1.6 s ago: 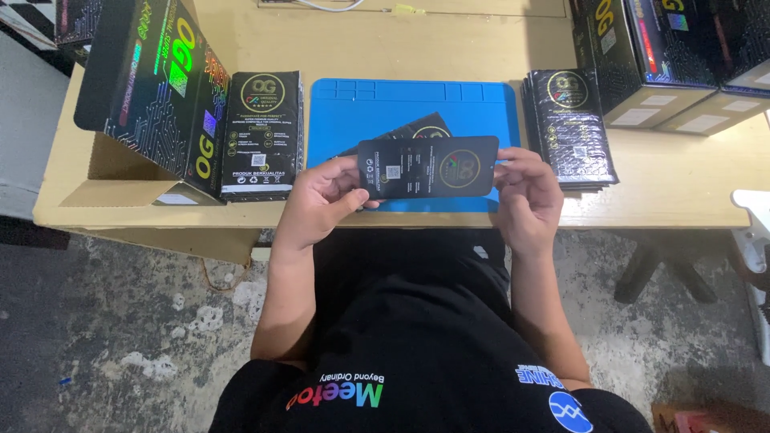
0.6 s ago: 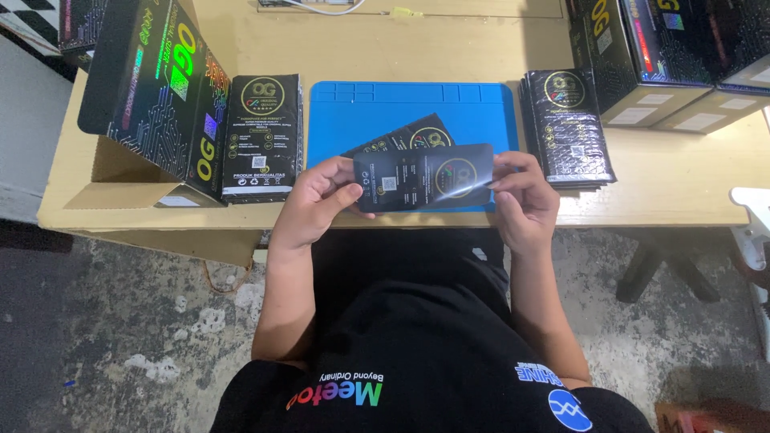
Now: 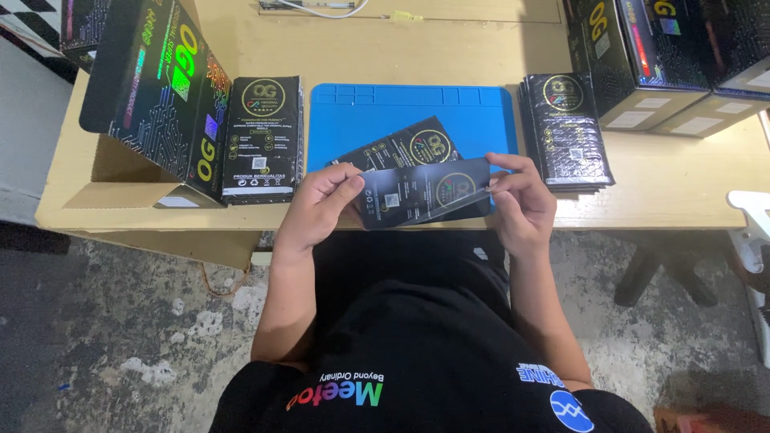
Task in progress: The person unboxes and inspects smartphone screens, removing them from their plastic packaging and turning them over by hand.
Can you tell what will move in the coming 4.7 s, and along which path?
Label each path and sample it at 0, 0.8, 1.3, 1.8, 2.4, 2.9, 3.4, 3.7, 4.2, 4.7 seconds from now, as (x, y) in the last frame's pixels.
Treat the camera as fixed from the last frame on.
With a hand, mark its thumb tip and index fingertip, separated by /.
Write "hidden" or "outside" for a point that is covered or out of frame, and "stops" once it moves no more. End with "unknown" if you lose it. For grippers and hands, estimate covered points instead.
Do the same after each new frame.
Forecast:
smartphone screen with black front, silver back and orange flex cable: (425, 194) (429, 194) (429, 195) (432, 201) (429, 197) (417, 155) (407, 138) (412, 140) (411, 139) (412, 114)
left hand: (354, 175)/(364, 190) (352, 178)/(363, 188) (361, 184)/(371, 191) (368, 190)/(377, 194) (367, 184)/(379, 193) (364, 175)/(376, 171) (363, 183)/(367, 172) (360, 184)/(364, 172) (364, 183)/(367, 173) (398, 184)/(379, 155)
right hand: (501, 187)/(495, 192) (509, 178)/(505, 184) (508, 179)/(504, 186) (515, 190)/(512, 200) (511, 194)/(510, 203) (519, 184)/(510, 191) (413, 236)/(408, 162) (388, 241)/(380, 162) (478, 168)/(485, 113) (402, 192)/(399, 145)

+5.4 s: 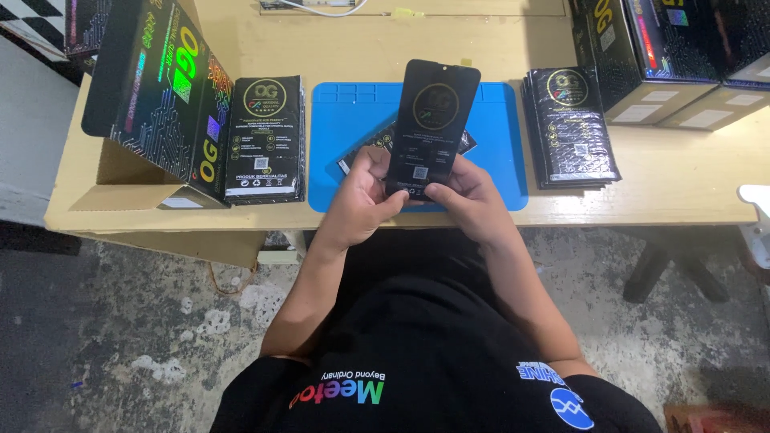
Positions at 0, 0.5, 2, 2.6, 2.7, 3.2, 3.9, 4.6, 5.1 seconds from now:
smartphone screen with black front, silver back and orange flex cable: (431, 130) (445, 148) (441, 145) (406, 187) (405, 187) (408, 190) (442, 138) (409, 133) (377, 122)
left hand: (411, 195)/(398, 161) (413, 203)/(403, 181) (412, 201)/(404, 180) (381, 168)/(384, 139) (377, 168)/(384, 141) (356, 161)/(372, 139) (420, 198)/(421, 150) (400, 186)/(413, 138) (384, 194)/(380, 132)
right hand: (420, 187)/(413, 163) (441, 175)/(427, 172) (476, 157)/(434, 147) (424, 207)/(408, 197) (425, 209)/(409, 201) (427, 206)/(412, 204) (442, 174)/(433, 157) (420, 210)/(416, 157) (420, 215)/(403, 189)

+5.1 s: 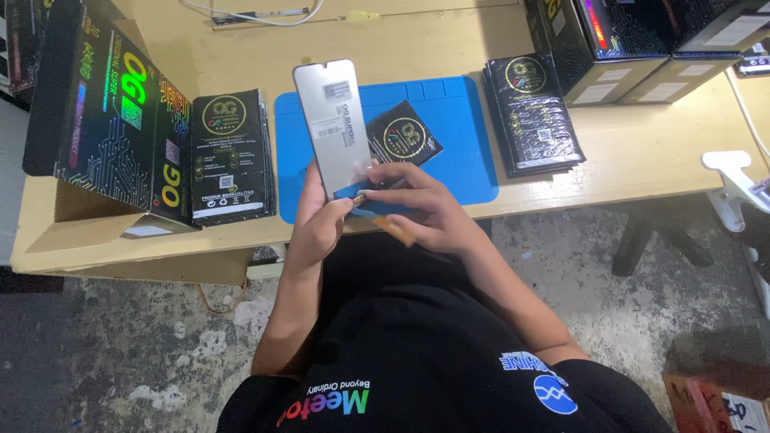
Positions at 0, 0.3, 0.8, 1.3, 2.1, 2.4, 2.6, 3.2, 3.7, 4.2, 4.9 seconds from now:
smartphone screen with black front, silver back and orange flex cable: (336, 130) (324, 133) (329, 137) (332, 139) (330, 138) (328, 136) (329, 136) (328, 136) (330, 136) (328, 134) (319, 133)
left hand: (352, 201)/(341, 140) (345, 214)/(324, 139) (352, 230)/(330, 146) (353, 229)/(331, 142) (355, 224)/(329, 142) (358, 220)/(331, 144) (356, 218)/(334, 144) (346, 215)/(332, 144) (351, 213)/(341, 145) (351, 211)/(342, 143) (351, 210)/(326, 139)
right hand: (386, 219)/(367, 195) (386, 221)/(366, 199) (386, 239)/(360, 212) (387, 237)/(360, 210) (386, 229)/(361, 207) (385, 227)/(362, 208) (384, 227)/(362, 210) (385, 227)/(363, 212) (377, 240)/(349, 219) (380, 248)/(351, 226) (382, 250)/(349, 221)

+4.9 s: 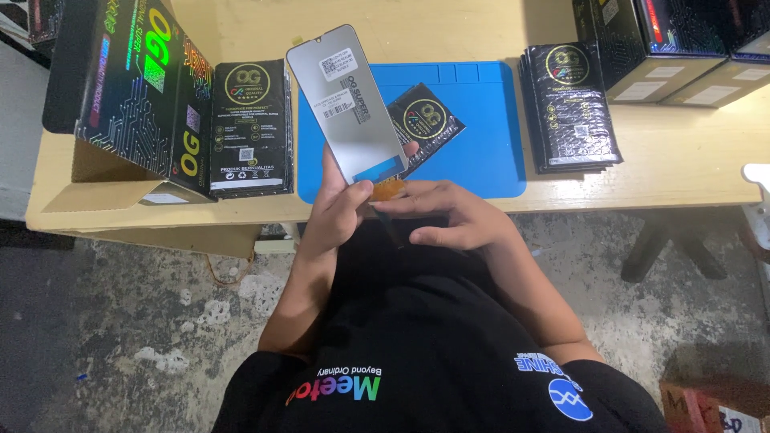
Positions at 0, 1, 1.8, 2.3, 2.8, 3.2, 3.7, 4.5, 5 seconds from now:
smartphone screen with black front, silver back and orange flex cable: (349, 108) (346, 104) (394, 128) (395, 128) (395, 129) (391, 125) (384, 119) (393, 123) (384, 120)
left hand: (376, 193)/(355, 115) (368, 180)/(360, 115) (403, 206)/(403, 141) (400, 202)/(402, 137) (396, 203)/(403, 145) (392, 194)/(387, 131) (385, 188)/(382, 129) (396, 189)/(392, 131) (393, 186)/(372, 114)
right hand: (405, 237)/(373, 204) (428, 231)/(409, 206) (416, 219)/(413, 193) (415, 219)/(412, 195) (424, 222)/(415, 205) (430, 201)/(420, 173) (376, 210)/(417, 123) (381, 201)/(425, 123) (399, 198)/(425, 138)

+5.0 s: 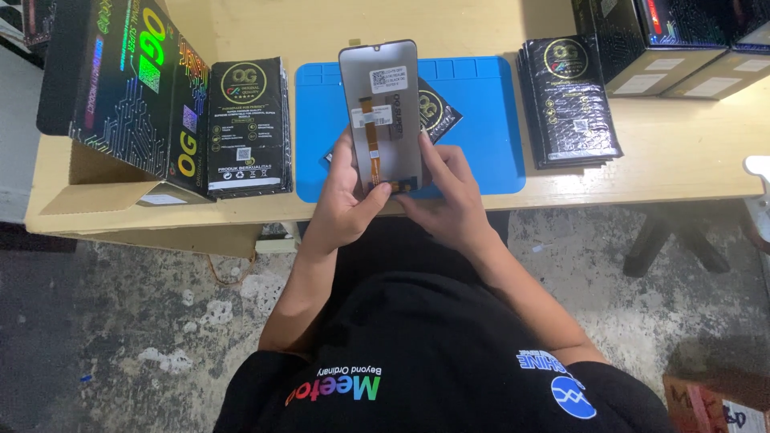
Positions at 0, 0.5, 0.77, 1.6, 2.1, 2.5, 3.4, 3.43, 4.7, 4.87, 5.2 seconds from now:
smartphone screen with black front, silver back and orange flex cable: (383, 118) (379, 122) (383, 132) (433, 170) (441, 182) (440, 184) (440, 185) (440, 184) (433, 155) (422, 145) (432, 152)
left hand: (392, 184)/(370, 112) (390, 191)/(383, 116) (385, 195)/(389, 125) (391, 216)/(411, 138) (397, 222)/(421, 157) (396, 223)/(420, 157) (388, 221)/(422, 151) (388, 221)/(423, 153) (409, 215)/(421, 152) (410, 210)/(412, 141) (417, 214)/(419, 145)
right hand: (398, 196)/(424, 135) (407, 203)/(405, 184) (403, 216)/(398, 217) (457, 193)/(457, 196) (506, 177)/(508, 169) (512, 175)/(508, 168) (509, 178)/(486, 129) (510, 178)/(486, 129) (457, 162)/(498, 107) (424, 176)/(472, 97) (421, 171)/(475, 91)

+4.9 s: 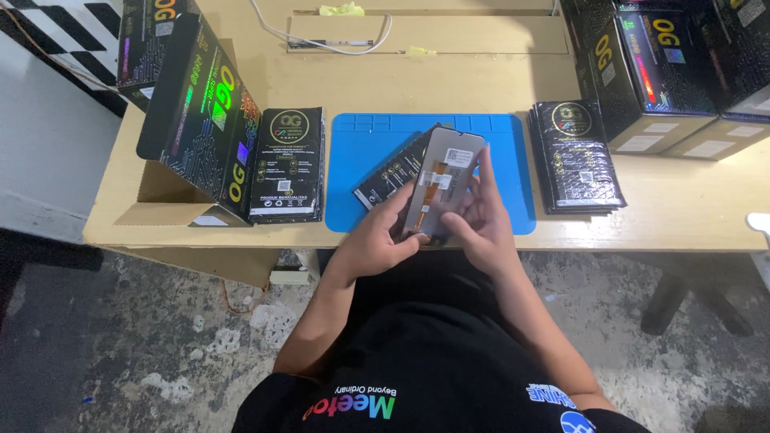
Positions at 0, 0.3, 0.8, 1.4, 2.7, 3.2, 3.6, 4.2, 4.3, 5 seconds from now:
smartphone screen with black front, silver back and orange flex cable: (443, 186) (451, 194) (464, 179) (465, 183) (440, 215) (426, 236) (426, 239) (443, 215) (454, 207) (483, 198)
left hand: (429, 245)/(433, 183) (435, 248)/(441, 186) (458, 249)/(460, 198) (459, 249)/(470, 215) (425, 236)/(439, 219) (393, 228)/(400, 214) (392, 231)/(393, 202) (435, 247)/(447, 239) (441, 255)/(453, 244) (441, 251)/(459, 247)
right hand: (443, 214)/(489, 148) (441, 210)/(492, 143) (462, 198)/(478, 149) (466, 203)/(480, 157) (436, 237)/(449, 156) (429, 263)/(421, 179) (434, 267)/(420, 182) (438, 240)/(457, 156) (446, 230)/(470, 153) (467, 203)/(470, 184)

